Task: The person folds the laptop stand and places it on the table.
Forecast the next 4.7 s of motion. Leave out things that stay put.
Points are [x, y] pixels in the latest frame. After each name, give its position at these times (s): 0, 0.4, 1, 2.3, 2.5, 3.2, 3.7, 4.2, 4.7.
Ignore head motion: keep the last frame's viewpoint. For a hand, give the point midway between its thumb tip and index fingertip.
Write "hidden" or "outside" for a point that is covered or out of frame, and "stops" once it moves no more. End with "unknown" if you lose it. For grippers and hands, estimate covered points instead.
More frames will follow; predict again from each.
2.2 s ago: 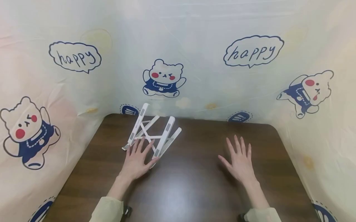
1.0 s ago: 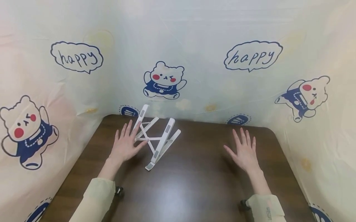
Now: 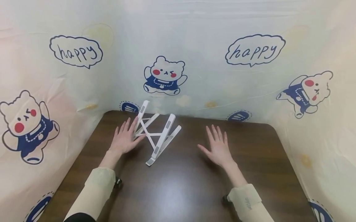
white folding laptop stand: [151, 134] [151, 134] [151, 134] [156, 135] [157, 136] [161, 138] [165, 139] [167, 141] [171, 142]
left hand: [135, 126] [131, 130] [127, 134] [130, 138] [131, 139] [137, 136] [141, 139] [143, 141] [148, 143]
right hand: [198, 136] [185, 139] [168, 128] [171, 123] [173, 123] [177, 123] [182, 124] [184, 125] [189, 126]

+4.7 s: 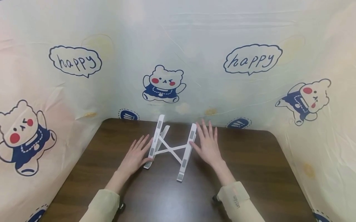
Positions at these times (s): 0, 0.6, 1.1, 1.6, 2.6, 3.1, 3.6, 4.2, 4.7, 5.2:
white folding laptop stand: [170, 149] [173, 150] [177, 150] [180, 152] [184, 152] [183, 152] [184, 153] [186, 151] stops
left hand: [147, 150] [151, 151] [154, 152] [156, 155] [160, 151] [160, 150] [162, 152] [166, 153] stops
right hand: [188, 133] [192, 133] [195, 132] [197, 132] [198, 142] [199, 144] [198, 142] [197, 145] stops

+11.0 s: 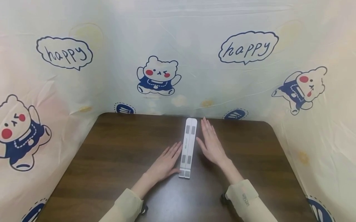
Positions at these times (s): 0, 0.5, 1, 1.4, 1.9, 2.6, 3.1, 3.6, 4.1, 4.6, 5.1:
left hand: [177, 159] [178, 162] [178, 163] [177, 164] [178, 164] [175, 166] [176, 165] [170, 161] [168, 160] stops

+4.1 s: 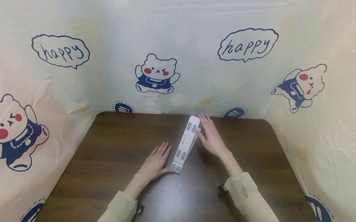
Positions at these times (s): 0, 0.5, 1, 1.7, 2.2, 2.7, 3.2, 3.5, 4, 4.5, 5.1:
left hand: [167, 159] [165, 157] [165, 158] [164, 158] [163, 158] [163, 160] [159, 158] [158, 156] [156, 155] stops
right hand: [193, 123] [194, 124] [194, 124] [195, 124] [196, 125] [196, 125] [198, 122] [198, 124] [201, 129] [203, 135] [203, 138]

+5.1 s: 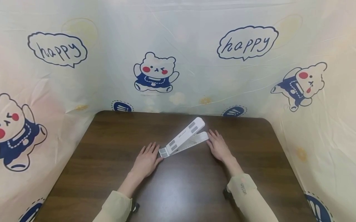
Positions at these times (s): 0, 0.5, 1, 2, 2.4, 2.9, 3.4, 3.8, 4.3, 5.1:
left hand: [155, 153] [156, 151] [154, 150] [153, 146] [153, 148] [152, 146] [153, 144] [153, 143] [156, 141] [156, 145]
right hand: [203, 137] [202, 136] [202, 137] [202, 141] [202, 142] [203, 143] [203, 144] [203, 145] [202, 149] [202, 154]

